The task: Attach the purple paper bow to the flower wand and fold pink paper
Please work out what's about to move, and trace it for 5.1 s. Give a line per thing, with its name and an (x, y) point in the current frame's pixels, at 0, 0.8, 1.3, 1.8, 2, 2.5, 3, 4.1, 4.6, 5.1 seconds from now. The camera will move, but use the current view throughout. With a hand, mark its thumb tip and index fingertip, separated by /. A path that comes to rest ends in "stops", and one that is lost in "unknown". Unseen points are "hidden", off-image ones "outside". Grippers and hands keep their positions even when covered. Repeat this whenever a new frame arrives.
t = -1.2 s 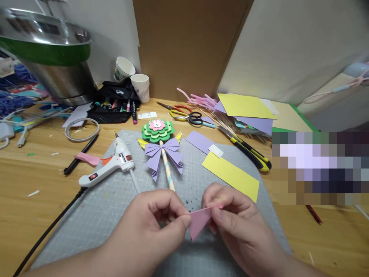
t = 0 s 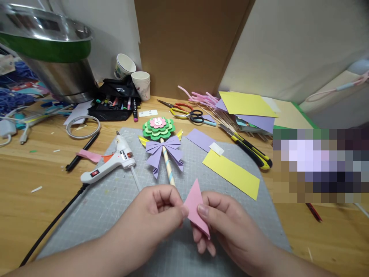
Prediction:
pink origami paper: (196, 208) (185, 189) (189, 195) (188, 194) (189, 193) (203, 209) (203, 210) (204, 211) (200, 215) (201, 223)
left hand: (195, 210)/(184, 220) (180, 191)/(168, 203) (185, 196)/(171, 206) (182, 195)/(170, 207) (181, 198)/(170, 208) (201, 216)/(190, 222) (210, 212)/(194, 222) (213, 217)/(195, 222) (194, 214)/(185, 222) (197, 221)/(187, 234)
right hand: (194, 203)/(195, 223) (197, 203)/(200, 225) (201, 205)/(201, 228) (196, 207)/(199, 226) (196, 210)/(202, 226) (194, 211)/(195, 222) (194, 212)/(194, 225) (195, 213)/(195, 226) (200, 209)/(208, 221) (206, 216)/(215, 225)

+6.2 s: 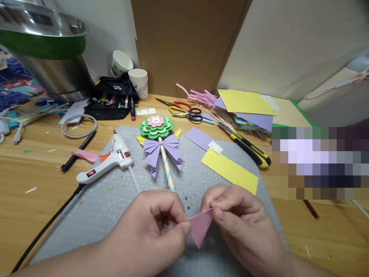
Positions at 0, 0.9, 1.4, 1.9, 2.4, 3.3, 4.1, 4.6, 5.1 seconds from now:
pink origami paper: (201, 225) (194, 209) (193, 200) (192, 202) (190, 216) (194, 228) (193, 234) (199, 241) (194, 229)
left hand: (193, 225)/(182, 236) (188, 206)/(179, 217) (188, 207)/(176, 214) (203, 216)/(202, 231) (199, 215)/(186, 230) (196, 214)/(190, 232) (190, 211)/(179, 223) (179, 203)/(172, 231) (195, 209)/(186, 233)
right hand: (214, 211)/(221, 214) (193, 205)/(192, 225) (190, 211)/(199, 228) (190, 210)/(189, 216) (185, 225)/(202, 233) (201, 218)/(214, 241) (199, 222)/(216, 244) (200, 223)/(211, 237) (200, 215)/(212, 236)

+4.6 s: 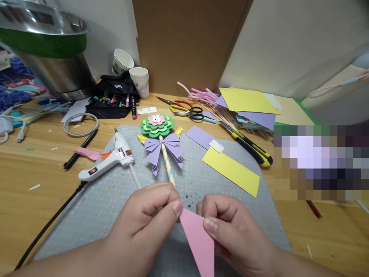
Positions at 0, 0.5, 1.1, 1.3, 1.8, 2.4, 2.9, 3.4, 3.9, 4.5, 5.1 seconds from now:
pink origami paper: (199, 239) (195, 226) (183, 236) (183, 242) (191, 236) (192, 246) (195, 229) (195, 214) (194, 223) (183, 207) (191, 233)
left hand: (180, 201)/(172, 228) (196, 207)/(187, 230) (188, 204)/(177, 231) (188, 204)/(171, 236) (195, 218)/(184, 237) (192, 227)/(176, 244) (180, 224)/(168, 236) (191, 208)/(186, 212) (184, 216)/(193, 228) (166, 206)/(175, 220) (180, 227)/(182, 245)
right hand: (200, 221)/(212, 234) (201, 212)/(213, 233) (190, 240)/(205, 246) (191, 253)/(206, 252) (189, 238)/(204, 252) (193, 230)/(200, 252) (209, 211)/(214, 238) (212, 204)/(210, 222) (202, 218)/(202, 232) (229, 207)/(232, 223) (196, 234)/(207, 251)

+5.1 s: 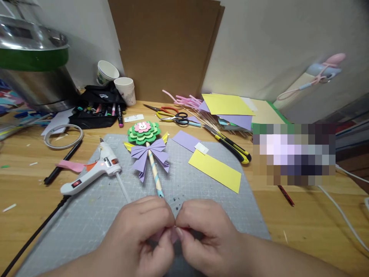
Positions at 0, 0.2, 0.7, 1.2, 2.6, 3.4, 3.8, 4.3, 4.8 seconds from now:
pink origami paper: (174, 235) (175, 234) (187, 206) (179, 213) (176, 218) (181, 212) (168, 210) (175, 209) (178, 210)
left hand: (164, 230)/(165, 247) (161, 230)/(157, 247) (158, 209)/(163, 195) (173, 226)/(181, 204) (171, 199)/(163, 226) (173, 218)/(178, 221) (177, 204)/(163, 216) (179, 205)/(176, 212) (173, 203)/(172, 214)
right hand: (179, 235)/(188, 249) (184, 229)/(194, 245) (195, 197)/(199, 209) (185, 197)/(187, 209) (181, 199)/(185, 213) (178, 195)/(172, 197) (173, 212)/(159, 204) (175, 207)/(181, 190) (173, 205)/(174, 212)

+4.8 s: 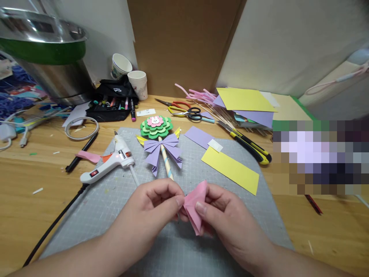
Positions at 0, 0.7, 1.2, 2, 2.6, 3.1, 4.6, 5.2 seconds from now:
pink origami paper: (195, 206) (199, 206) (200, 207) (203, 213) (203, 215) (203, 216) (201, 212) (200, 214)
left hand: (190, 199)/(189, 210) (198, 208)/(197, 217) (195, 208)/(196, 220) (197, 213)/(195, 227) (196, 217)/(196, 235) (197, 216)/(198, 236) (194, 211)/(191, 232) (191, 212)/(194, 233)
right hand: (190, 202)/(189, 208) (192, 204)/(194, 214) (190, 208)/(196, 217) (194, 216)/(202, 229) (193, 215)/(208, 231) (193, 214)/(208, 230) (192, 213)/(201, 220) (204, 204)/(209, 210)

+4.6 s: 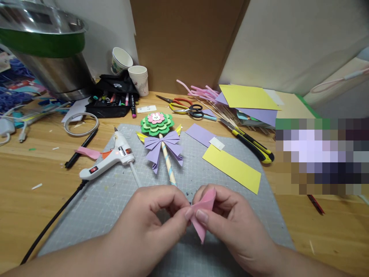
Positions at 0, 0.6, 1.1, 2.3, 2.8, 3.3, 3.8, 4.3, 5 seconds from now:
pink origami paper: (202, 210) (201, 212) (202, 215) (195, 214) (190, 216) (190, 218) (192, 222) (190, 223) (198, 219)
left hand: (195, 209)/(191, 231) (192, 210)/(195, 231) (192, 211)/(188, 232) (198, 207)/(194, 222) (197, 203)/(197, 228) (197, 205)/(193, 234) (197, 211)/(191, 238) (197, 209)/(189, 229) (197, 212)/(187, 226)
right hand: (193, 212)/(202, 219) (205, 202)/(211, 209) (215, 197)/(220, 203) (205, 196)/(207, 210) (200, 205)/(202, 211) (200, 205)/(204, 214) (202, 206)/(209, 227) (200, 205)/(203, 222) (212, 199)/(216, 218)

